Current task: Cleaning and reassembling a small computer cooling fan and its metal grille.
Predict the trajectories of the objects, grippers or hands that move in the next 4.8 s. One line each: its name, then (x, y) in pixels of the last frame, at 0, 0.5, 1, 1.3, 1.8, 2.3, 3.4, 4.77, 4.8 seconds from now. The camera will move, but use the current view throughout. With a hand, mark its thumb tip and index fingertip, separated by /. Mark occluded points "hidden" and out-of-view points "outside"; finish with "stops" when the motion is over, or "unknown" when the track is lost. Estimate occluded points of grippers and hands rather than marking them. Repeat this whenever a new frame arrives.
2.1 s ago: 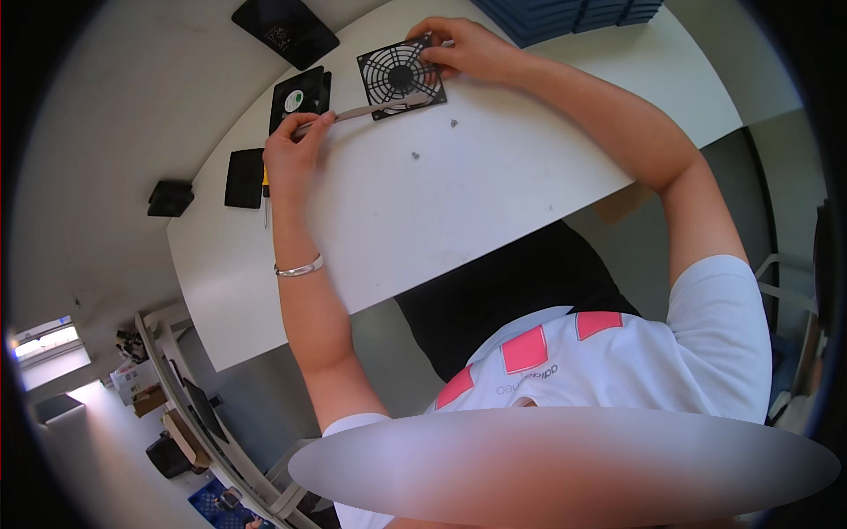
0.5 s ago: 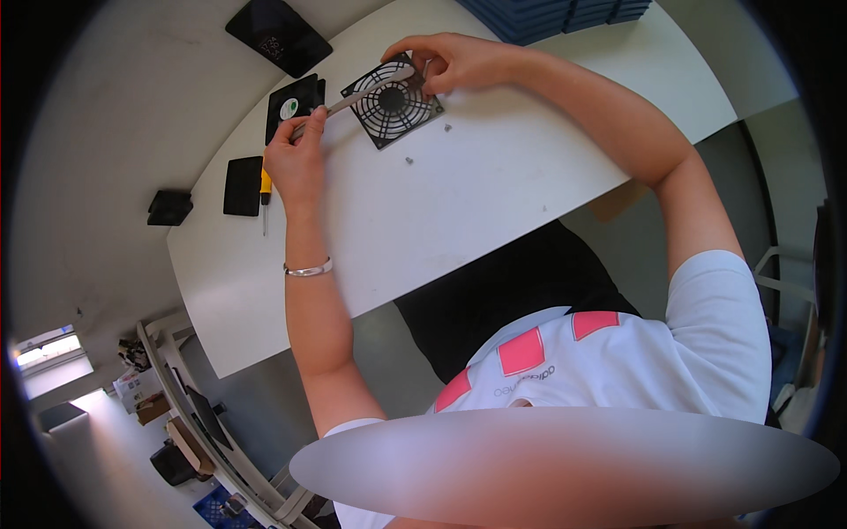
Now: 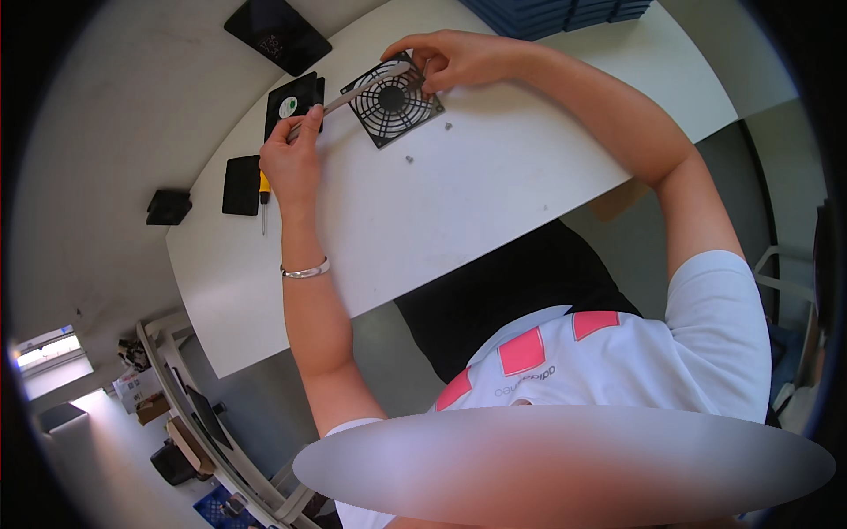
black square fan grille: (392, 98) (391, 97) (390, 99) (390, 98) (391, 99) (393, 97) (394, 81) stops
gray toothbrush: (347, 98) (345, 102) (352, 97) (343, 97) (348, 98) (327, 105) (313, 118) (320, 140) (322, 139)
left hand: (321, 108)/(316, 127) (317, 113)/(314, 134) (329, 110)/(321, 131) (319, 110)/(317, 132) (321, 112)/(315, 135) (306, 116)/(304, 143) (288, 127)/(284, 159) (298, 146)/(288, 172) (299, 145)/(289, 172)
right hand: (429, 89)/(387, 61) (426, 87)/(386, 58) (426, 90)/(386, 61) (427, 89)/(387, 59) (426, 92)/(388, 64) (426, 86)/(388, 59) (424, 72)/(393, 49) (427, 65)/(393, 43) (426, 65)/(394, 42)

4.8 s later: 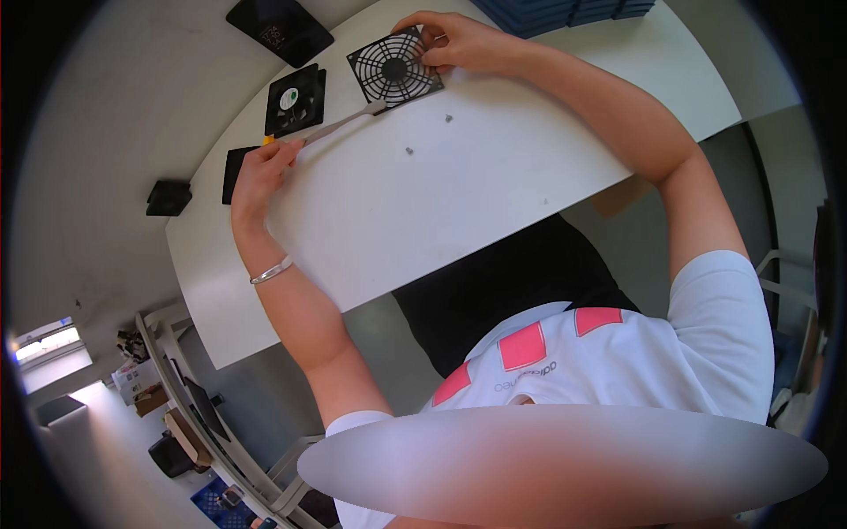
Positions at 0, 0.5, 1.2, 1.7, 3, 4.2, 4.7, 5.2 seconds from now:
black square fan grille: (394, 69) (393, 69) (391, 69) (388, 64) (405, 45) (394, 53) stops
gray toothbrush: (323, 131) (342, 122) (366, 111) (346, 117) (339, 111) (345, 108) (342, 107) (336, 104)
left hand: (299, 136)/(289, 163) (315, 129)/(306, 157) (344, 116)/(329, 146) (324, 122)/(309, 152) (315, 120)/(303, 149) (323, 116)/(310, 139) (319, 115)/(303, 138) (311, 114)/(295, 134)
right hand: (428, 58)/(396, 35) (426, 60)/(395, 35) (423, 62)/(395, 36) (420, 56)/(401, 33) (408, 37)/(402, 40) (408, 51)/(410, 57) stops

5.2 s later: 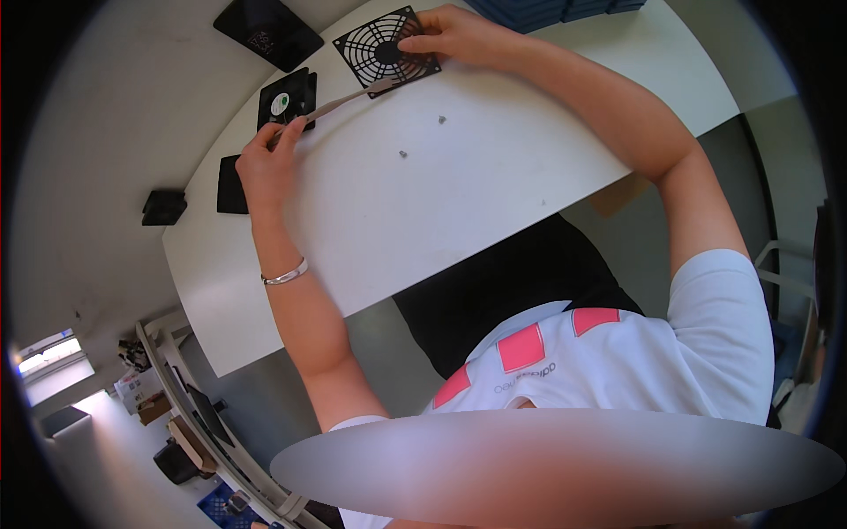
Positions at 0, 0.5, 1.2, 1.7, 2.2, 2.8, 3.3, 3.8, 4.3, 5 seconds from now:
gray toothbrush: (328, 107) (337, 103) (343, 98) (352, 94) (333, 100) (374, 90) (313, 115) (367, 93) (319, 108) (312, 110)
left hand: (302, 118)/(288, 139) (312, 114)/(298, 132) (319, 110)/(304, 128) (325, 108)/(311, 128) (311, 114)/(298, 135) (351, 103)/(331, 125) (287, 127)/(274, 150) (339, 109)/(322, 126) (294, 119)/(283, 148) (287, 122)/(277, 151)

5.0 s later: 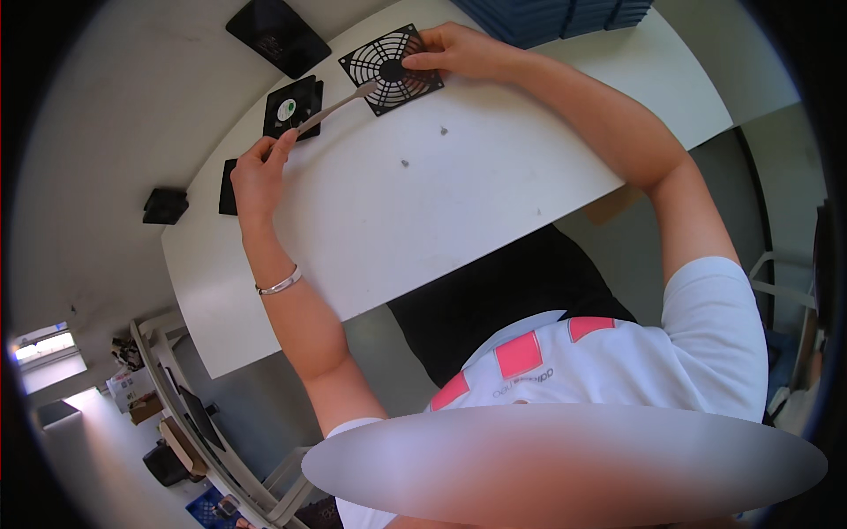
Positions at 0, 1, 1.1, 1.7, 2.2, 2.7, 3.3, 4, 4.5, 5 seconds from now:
black square fan grille: (390, 70) (393, 68) (394, 68) (392, 70) (389, 70) (401, 58) (409, 76) stops
gray toothbrush: (318, 118) (319, 123) (328, 115) (330, 124) (364, 117) (336, 113) (327, 119) (336, 107) (365, 96) (373, 97)
left hand: (293, 128)/(282, 156) (298, 134)/(283, 162) (306, 128)/(290, 152) (306, 134)/(288, 158) (344, 125)/(326, 147) (312, 125)/(298, 158) (303, 132)/(297, 162) (315, 125)/(310, 159) (344, 117)/(339, 151) (351, 119)/(346, 146)

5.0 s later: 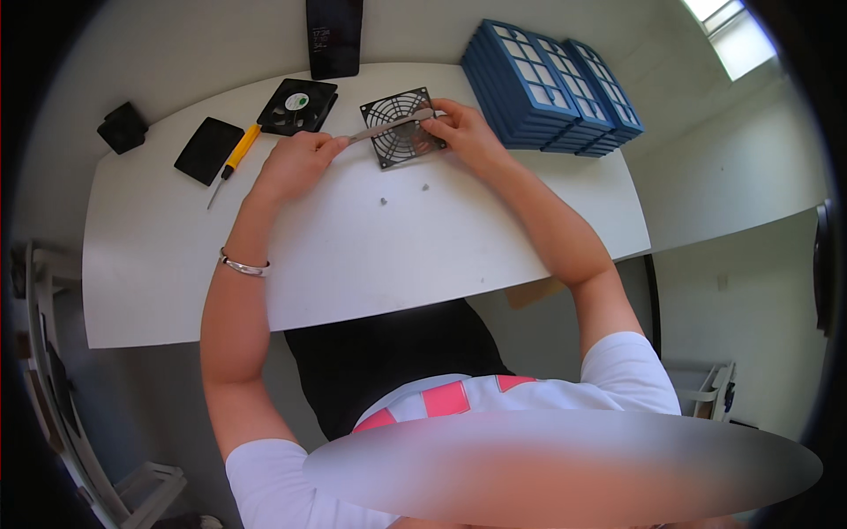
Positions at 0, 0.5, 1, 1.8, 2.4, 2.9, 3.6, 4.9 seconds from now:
black square fan grille: (404, 127) (420, 102) (423, 97) (415, 105) (411, 109) stops
gray toothbrush: (372, 132) (355, 134) (352, 124) (337, 122) (356, 131) (340, 126) (351, 130) (337, 124)
left hand: (345, 142)/(324, 164) (331, 139)/(306, 165) (325, 130)/(300, 156) (309, 125)/(285, 149) (329, 133)/(309, 149) (313, 124)/(297, 139) (324, 130)/(305, 141) (307, 121)/(290, 127)
right hand: (422, 122)/(417, 114) (433, 106)/(436, 98) (452, 94)/(435, 95) (438, 100)/(424, 95) (428, 112)/(416, 109) stops

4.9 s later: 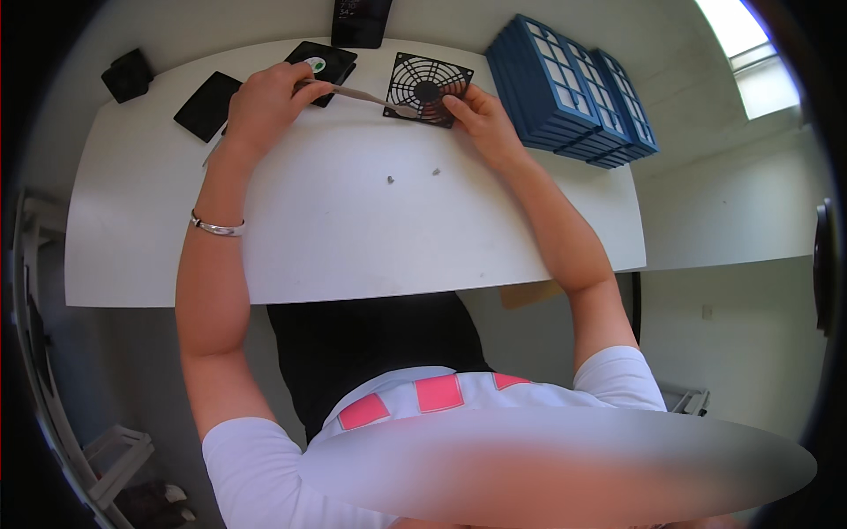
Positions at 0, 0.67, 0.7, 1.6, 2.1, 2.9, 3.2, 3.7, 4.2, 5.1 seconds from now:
black square fan grille: (427, 91) (443, 85) (446, 85) (434, 111) (433, 110) (445, 94) (444, 90) (443, 88) (347, 53) (348, 93)
gray toothbrush: (353, 94) (350, 69) (353, 71) (384, 116) (363, 110) (349, 67) (365, 79) (255, 23) (254, 20) (262, 27)
left hand: (323, 85)/(303, 90) (321, 64)/(305, 60) (324, 65)/(308, 60) (355, 108)/(338, 103) (337, 96)/(321, 94) (317, 79)/(314, 76) (336, 94)/(331, 90) (280, 43)/(294, 63) (275, 41)/(287, 61) (274, 41)/(286, 64)
right hand: (446, 98)/(436, 96) (467, 89)/(467, 66) (472, 86)/(474, 59) (447, 96)/(440, 75) (446, 93)/(437, 74) (467, 84)/(461, 71) (467, 86)/(462, 75) (462, 82)/(460, 65) (373, 67)/(354, 54) (345, 124)/(367, 52)

